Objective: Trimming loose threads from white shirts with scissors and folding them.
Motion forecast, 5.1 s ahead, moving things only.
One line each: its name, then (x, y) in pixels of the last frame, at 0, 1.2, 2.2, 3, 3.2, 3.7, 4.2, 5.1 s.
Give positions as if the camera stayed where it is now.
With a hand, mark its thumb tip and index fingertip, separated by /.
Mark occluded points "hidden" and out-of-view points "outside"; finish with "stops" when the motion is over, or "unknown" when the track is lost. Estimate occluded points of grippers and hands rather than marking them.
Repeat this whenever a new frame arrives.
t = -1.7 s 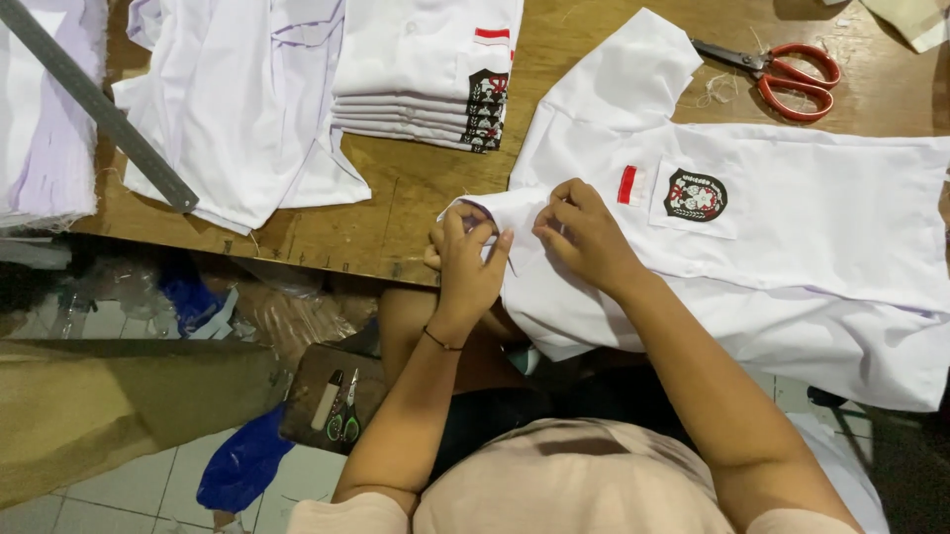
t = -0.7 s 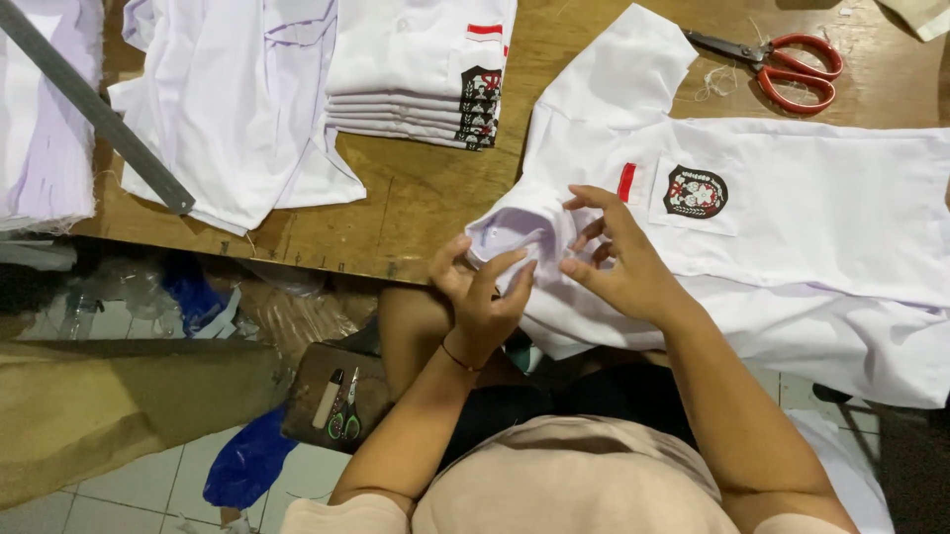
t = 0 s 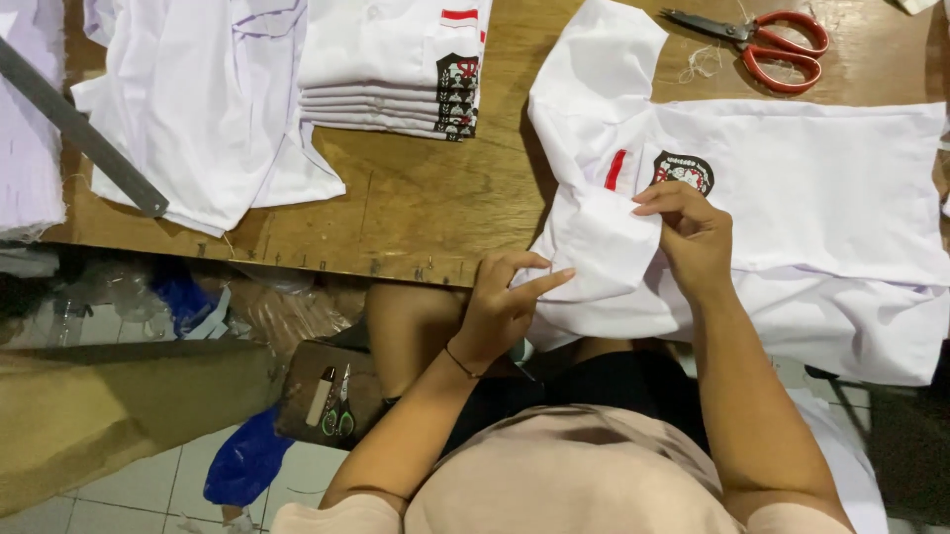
red-handled scissors: (751, 40) (751, 40) (751, 40) (756, 42) (764, 36) (900, 21) (776, 217) (765, 279)
left hand: (529, 281)/(571, 275) (522, 287)/(570, 280) (729, 198)/(737, 160) (804, 22)/(762, 55) (779, 17)/(746, 51) (720, 92)/(739, 78) (617, 260)/(628, 229) (649, 235)/(647, 232)
right hand: (634, 216)/(637, 211) (660, 239)/(654, 248) (751, 146)/(748, 147) (783, 68)/(793, 28) (794, 59)/(813, 20) (884, 68)/outside (755, 261)/(773, 244) (742, 315)/(758, 300)

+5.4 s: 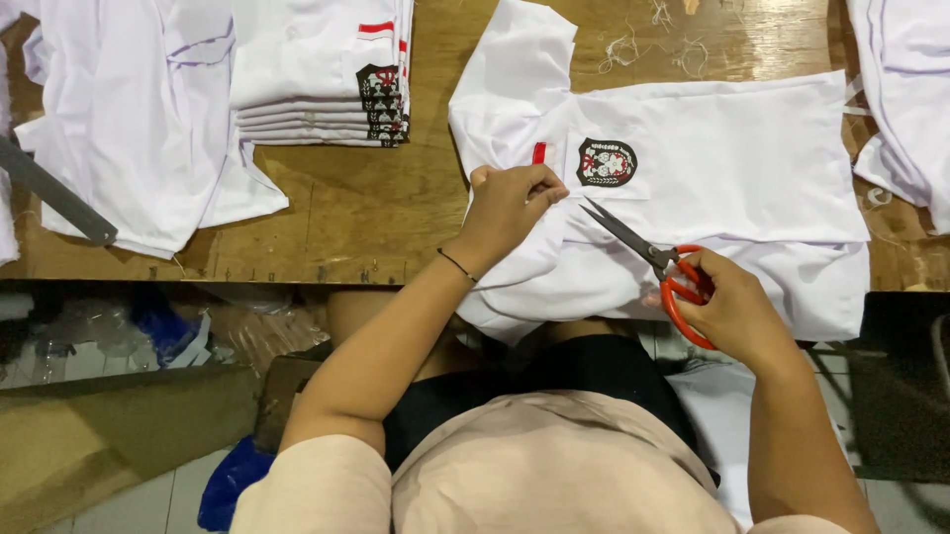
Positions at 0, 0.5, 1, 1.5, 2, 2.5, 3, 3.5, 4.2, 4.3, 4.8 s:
white shirt with crest badge and red flag patch: (656, 208) (656, 208) (656, 208) (656, 208) (656, 208) (656, 208) (656, 208) (648, 212) (638, 213) (637, 205) (629, 214)
red-handled scissors: (662, 264) (666, 268) (651, 259) (640, 246) (639, 252) (671, 221) (634, 234) (568, 222) (592, 138) (611, 128) (672, 46)
left hand: (565, 190)/(561, 198) (559, 235)/(559, 240) (565, 194)/(557, 207) (572, 198)/(561, 205) (569, 192)/(561, 201) (466, 176)/(453, 185) (435, 254)/(432, 228) (452, 282)/(449, 267) (416, 250)/(416, 234) (416, 249)/(407, 229) (407, 240)/(389, 215)
right hand: (664, 298)/(676, 281) (656, 303)/(675, 290) (657, 294)/(668, 270) (647, 276)/(660, 269) (640, 276)/(659, 289) (660, 250)/(675, 230) (642, 244)/(638, 255) (521, 259)/(553, 243) (578, 164)/(596, 157) (614, 163)/(620, 146) (680, 66)/(697, 71)

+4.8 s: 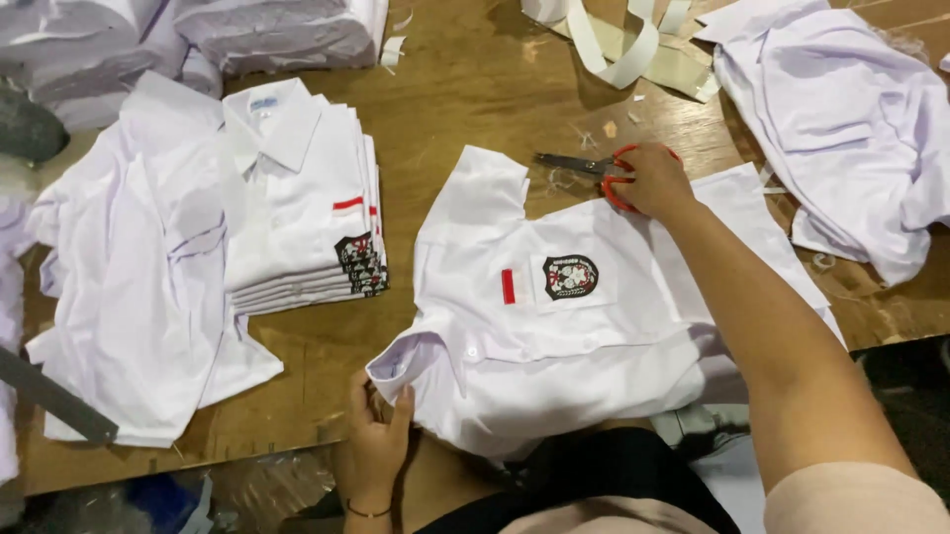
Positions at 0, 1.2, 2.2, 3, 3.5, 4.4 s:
red-handled scissors: (606, 169) (584, 161) stops
left hand: (404, 390)/(385, 367) (377, 376)/(383, 362) (425, 379)/(404, 346) (407, 344)/(414, 338) (386, 404)/(386, 390) (409, 449)/(397, 441)
right hand: (617, 183)/(632, 185) (421, 390)/(416, 317) (487, 327)/(474, 319) (492, 324)/(492, 335) (484, 366)/(479, 343) (476, 338)/(488, 316)

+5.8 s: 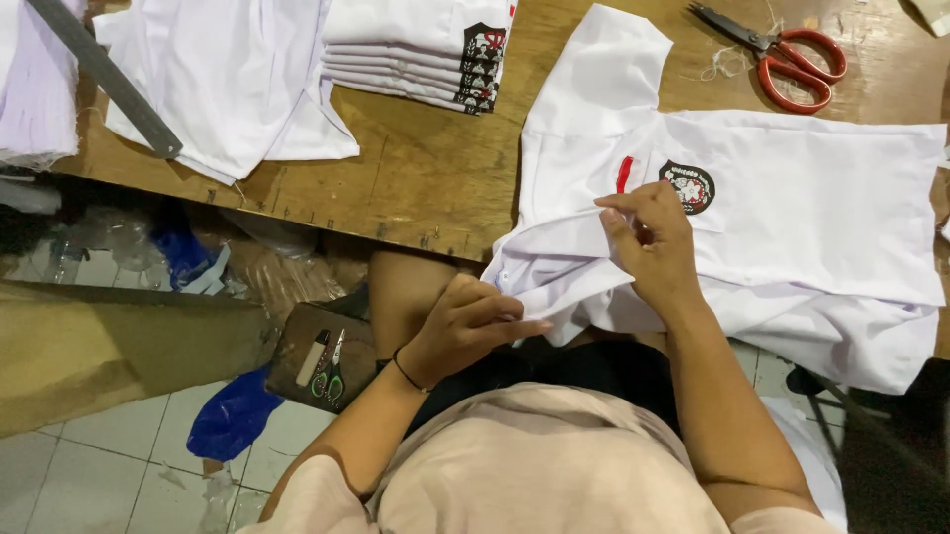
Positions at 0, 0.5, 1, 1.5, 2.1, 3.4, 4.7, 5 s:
white shirt with crest badge and red flag patch: (723, 240) (730, 241) (731, 245) (742, 245) (765, 259) (758, 267) (763, 240) (764, 237)
left hand: (523, 319)/(546, 325) (540, 329)/(541, 326) (499, 258)/(504, 271) (513, 224)/(535, 227) (559, 240)/(556, 233) (574, 182)/(573, 170) (574, 240)/(593, 231) (573, 242)/(591, 221)
right hand: (608, 207)/(599, 202) (611, 285)/(642, 272) (615, 302)/(648, 288) (622, 321)/(663, 277) (646, 236)/(639, 242) (636, 207)/(628, 175) (654, 187)/(672, 201) (644, 181)/(655, 194)

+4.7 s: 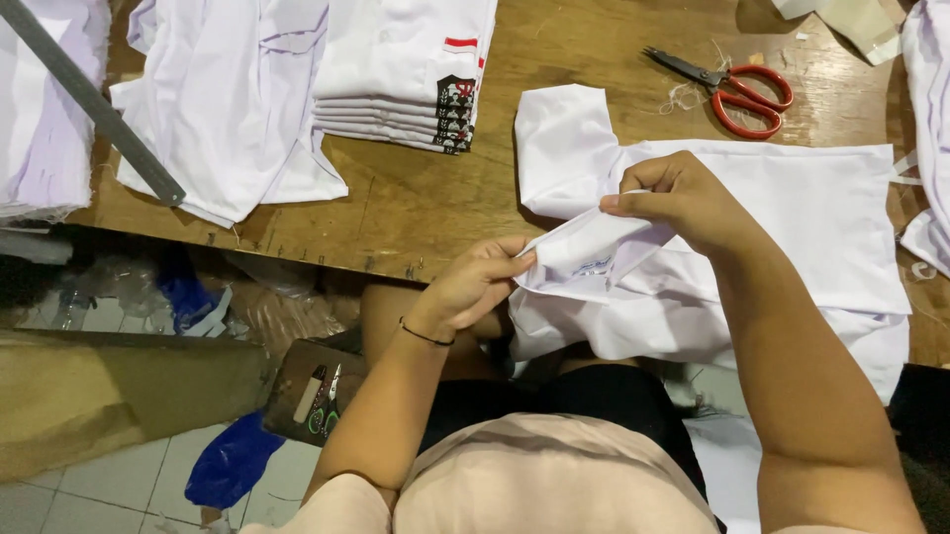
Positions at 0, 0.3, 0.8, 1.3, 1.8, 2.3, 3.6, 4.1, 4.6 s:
white shirt with crest badge and red flag patch: (705, 249) (707, 247) (707, 255) (704, 258) (696, 262) (693, 261) (692, 264) (695, 260) (693, 255)
left hand: (539, 258)/(557, 249) (538, 260)/(555, 241) (525, 231)/(539, 222) (520, 228)/(527, 222) (519, 227)/(529, 222) (512, 235)/(528, 235) (502, 269)/(539, 243) (499, 296)/(539, 251) (510, 277)/(521, 242)
right hand: (605, 207)/(623, 218) (597, 202)/(609, 213) (586, 272)/(588, 265) (612, 302)/(602, 313) (599, 303)/(595, 312) (589, 316)/(579, 326) (623, 228)/(595, 224) (639, 219)/(611, 222) (631, 216)/(617, 222)

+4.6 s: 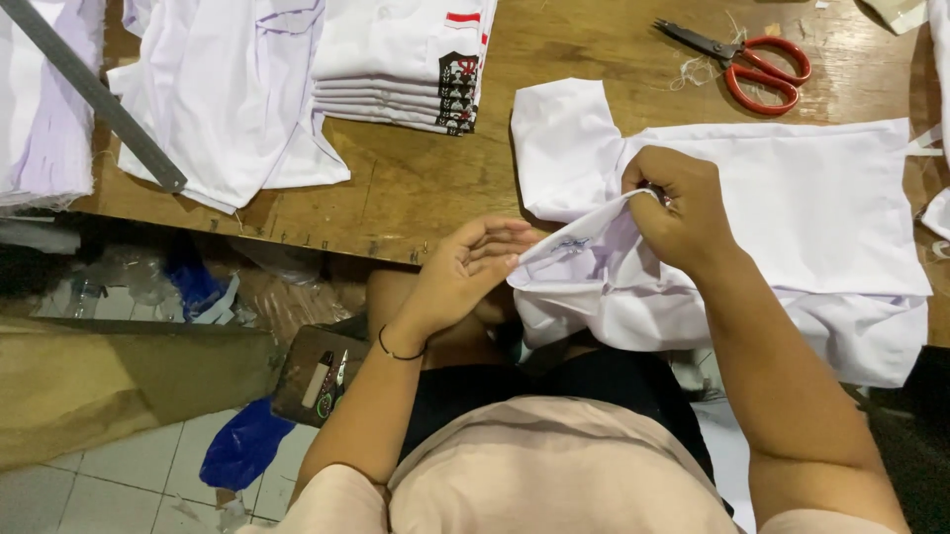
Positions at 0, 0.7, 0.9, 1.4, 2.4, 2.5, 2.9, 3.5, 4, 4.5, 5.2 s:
white shirt with crest badge and red flag patch: (710, 234) (705, 237) (704, 235) (708, 236) (700, 230) (700, 228) (706, 225) (709, 242) (684, 254) (694, 252) (698, 202)
left hand: (518, 260)/(529, 224) (507, 285)/(526, 242) (527, 290)/(520, 228) (517, 276)/(504, 243) (522, 310)/(511, 311) (527, 306)/(513, 314) (517, 310)/(518, 319) (499, 267)/(479, 234) (465, 230)/(477, 201) (538, 132)/(534, 145) outside
right hand: (644, 195)/(629, 202) (563, 185)/(598, 191) (560, 185)/(596, 182) (550, 169)/(588, 178) (542, 179)/(579, 187) (537, 182)/(574, 188) (518, 188)/(560, 195) (473, 234)/(488, 230) (852, 138)/(879, 124) (911, 130)/(921, 123) outside

